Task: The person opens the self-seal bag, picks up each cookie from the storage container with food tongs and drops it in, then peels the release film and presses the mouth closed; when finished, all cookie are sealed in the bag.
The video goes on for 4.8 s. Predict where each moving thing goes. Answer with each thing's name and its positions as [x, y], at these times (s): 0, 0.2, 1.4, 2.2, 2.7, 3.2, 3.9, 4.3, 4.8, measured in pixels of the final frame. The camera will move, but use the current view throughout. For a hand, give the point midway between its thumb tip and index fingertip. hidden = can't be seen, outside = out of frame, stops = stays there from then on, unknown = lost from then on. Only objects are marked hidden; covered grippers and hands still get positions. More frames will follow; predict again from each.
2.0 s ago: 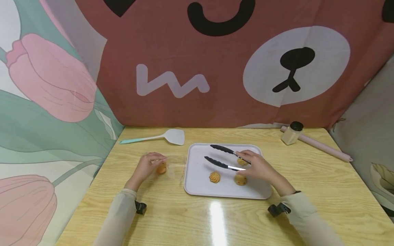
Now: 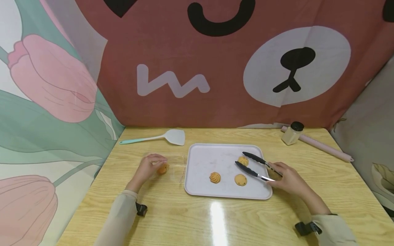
black-tipped metal food tongs: [261, 169] [261, 169] [262, 170] [263, 170] [258, 167] [250, 164] [234, 163] [223, 165] [210, 168]
golden round cookie: [243, 161] [243, 161] [244, 161] [244, 160] [239, 158] [231, 157] [215, 157] [204, 160] [191, 164]
right hand: [270, 173] [269, 174] [269, 175] [270, 174] [266, 172] [257, 168] [242, 167] [230, 168] [217, 170]

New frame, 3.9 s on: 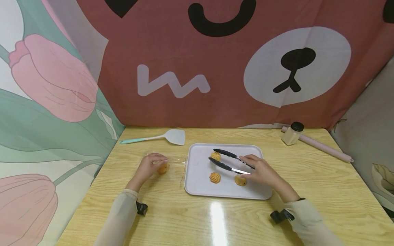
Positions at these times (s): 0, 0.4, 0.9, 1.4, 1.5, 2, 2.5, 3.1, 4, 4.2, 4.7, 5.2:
black-tipped metal food tongs: [235, 163] [223, 165] [210, 168] [203, 168] [202, 168] [198, 170] [190, 167] [186, 165] [181, 166] [182, 165] [186, 166] [194, 166]
golden round cookie: [215, 157] [204, 160] [191, 164] [185, 166] [185, 166] [181, 169] [174, 167] [170, 165] [166, 166] stops
right hand: [242, 167] [230, 168] [217, 170] [210, 170] [210, 170] [204, 171] [197, 169] [193, 167] [187, 168] [188, 167] [193, 167] [201, 167]

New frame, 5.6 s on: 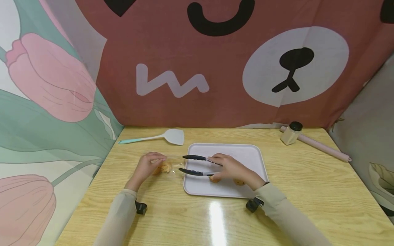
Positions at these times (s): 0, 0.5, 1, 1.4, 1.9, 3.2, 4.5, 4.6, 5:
black-tipped metal food tongs: [204, 167] [217, 168] [228, 172] [234, 176] [237, 179] [236, 181] [235, 178] [235, 178] [231, 175]
golden swirl cookie: [214, 179] [214, 179] [214, 179] [214, 179] [214, 179] [214, 177] [213, 174] [213, 174] [209, 171]
right hand: [211, 168] [225, 170] [236, 174] [242, 180] [245, 182] [244, 184] [243, 181] [243, 181] [238, 178]

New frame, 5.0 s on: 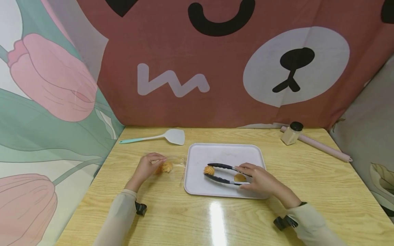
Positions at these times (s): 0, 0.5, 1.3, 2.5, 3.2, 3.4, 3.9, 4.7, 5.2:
black-tipped metal food tongs: [231, 175] [219, 170] [202, 167] [187, 168] [182, 167] [181, 167] [182, 167] [196, 165] [207, 168]
golden swirl cookie: [209, 171] [198, 167] [182, 167] [168, 169] [162, 169] stops
right hand: [238, 178] [227, 173] [209, 169] [194, 169] [187, 167] [186, 168] [188, 168] [203, 167] [215, 169]

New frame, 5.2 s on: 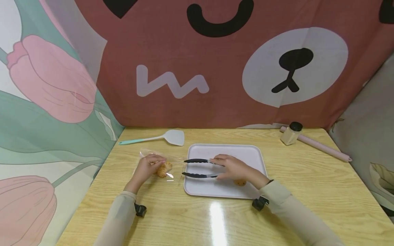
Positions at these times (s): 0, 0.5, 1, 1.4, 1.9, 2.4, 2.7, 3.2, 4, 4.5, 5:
black-tipped metal food tongs: [207, 169] [217, 169] [235, 167] [246, 172] [258, 178] [262, 183] [261, 184] [262, 185] [263, 185] [259, 184] [259, 184]
right hand: [214, 170] [225, 171] [244, 171] [255, 177] [267, 184] [270, 188] [269, 189] [270, 190] [270, 191] [267, 189] [267, 189]

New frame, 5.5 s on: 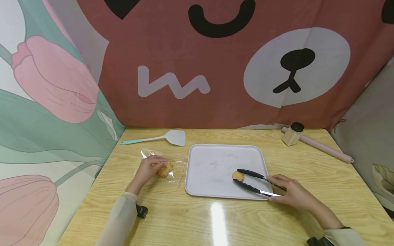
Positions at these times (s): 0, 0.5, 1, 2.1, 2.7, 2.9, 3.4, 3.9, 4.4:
black-tipped metal food tongs: [261, 184] [261, 183] [255, 178] [224, 169] [207, 170] [202, 170] [194, 169] [191, 168] [188, 168]
golden round cookie: [238, 176] [238, 176] [233, 171] [202, 166] [185, 169] [181, 170] [175, 169] [172, 169] [169, 169]
right hand: [269, 189] [269, 188] [264, 183] [232, 172] [214, 172] [209, 171] [201, 169] [198, 169] [195, 169]

